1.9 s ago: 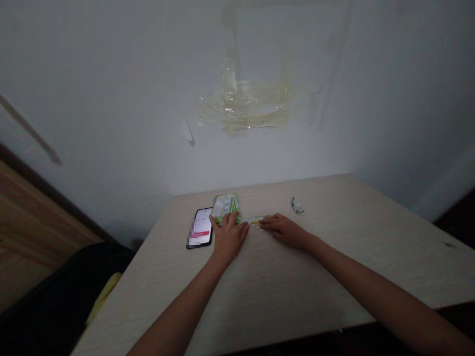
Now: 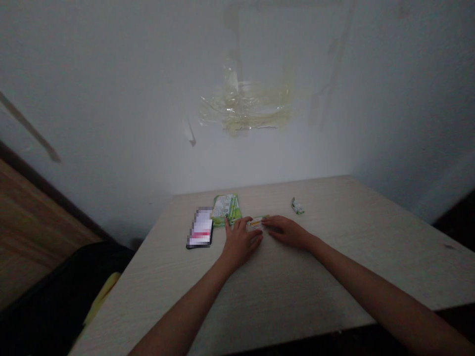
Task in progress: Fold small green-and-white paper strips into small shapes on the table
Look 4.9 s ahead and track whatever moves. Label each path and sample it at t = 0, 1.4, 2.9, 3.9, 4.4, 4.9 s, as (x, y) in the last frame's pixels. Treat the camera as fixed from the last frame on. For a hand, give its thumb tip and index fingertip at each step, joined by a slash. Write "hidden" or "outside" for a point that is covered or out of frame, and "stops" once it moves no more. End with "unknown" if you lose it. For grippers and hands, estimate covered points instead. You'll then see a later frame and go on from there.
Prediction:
green-and-white paper strip: (258, 222) (260, 226) (261, 230) stops

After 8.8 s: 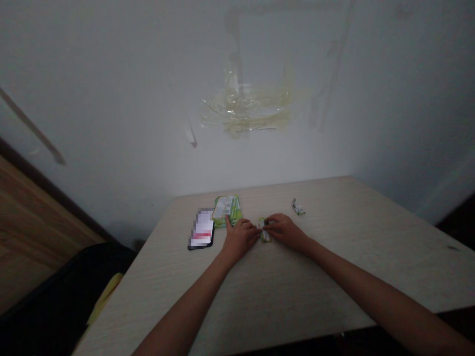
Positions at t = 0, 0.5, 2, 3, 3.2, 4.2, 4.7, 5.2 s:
right hand: (268, 232)/(263, 229) (268, 232)/(262, 229) (268, 229)/(263, 228) (268, 235)/(261, 233) (268, 236)/(261, 234) (270, 240)/(263, 241) (269, 244)/(265, 244) (269, 235)/(265, 234)

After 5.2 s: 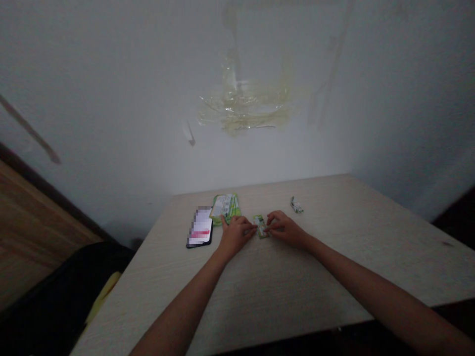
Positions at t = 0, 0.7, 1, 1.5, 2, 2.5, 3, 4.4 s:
right hand: (268, 232)/(264, 232) (265, 229)/(261, 227) (264, 224)/(260, 221) (261, 218)/(257, 215) (263, 218)/(259, 216) (263, 223)/(260, 224) (267, 235)/(266, 239) (269, 232)/(262, 228)

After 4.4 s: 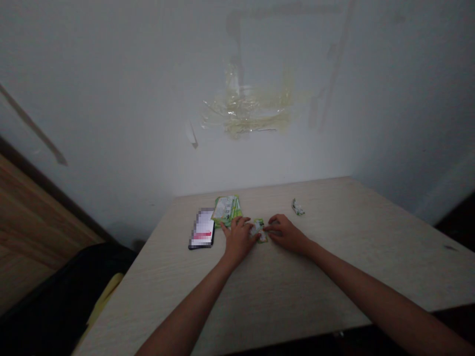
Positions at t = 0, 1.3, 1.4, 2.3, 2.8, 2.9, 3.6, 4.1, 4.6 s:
green-and-white paper strip: (260, 230) (266, 234) (266, 233) (270, 216) (266, 226) stops
left hand: (259, 234)/(255, 227) (259, 234)/(258, 226) (260, 233)/(257, 227) (257, 227)/(252, 216) (261, 232)/(261, 227) (262, 234)/(261, 230) (258, 233)/(260, 231) (257, 231)/(257, 232) (257, 229)/(257, 228)
right hand: (271, 234)/(263, 230) (272, 224)/(273, 224) (271, 226)/(272, 225) (278, 219)/(278, 219) (274, 229)/(271, 228) (274, 230)/(271, 230) (272, 230)/(271, 229) (272, 227)/(272, 229) (271, 225)/(270, 227)

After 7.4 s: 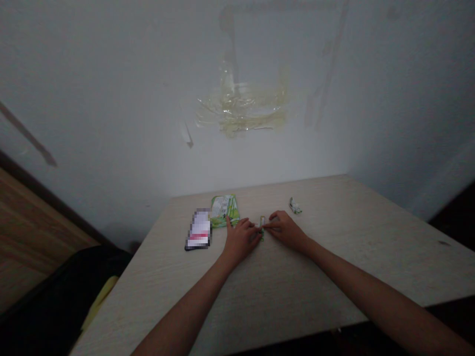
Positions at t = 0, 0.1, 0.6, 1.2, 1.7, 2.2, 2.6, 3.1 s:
right hand: (268, 229)/(263, 227) (268, 229)/(263, 227) (270, 226)/(265, 225) (269, 229)/(264, 229) (268, 231)/(263, 229) (269, 229)/(264, 228) (268, 224)/(265, 222) (269, 220)/(265, 216)

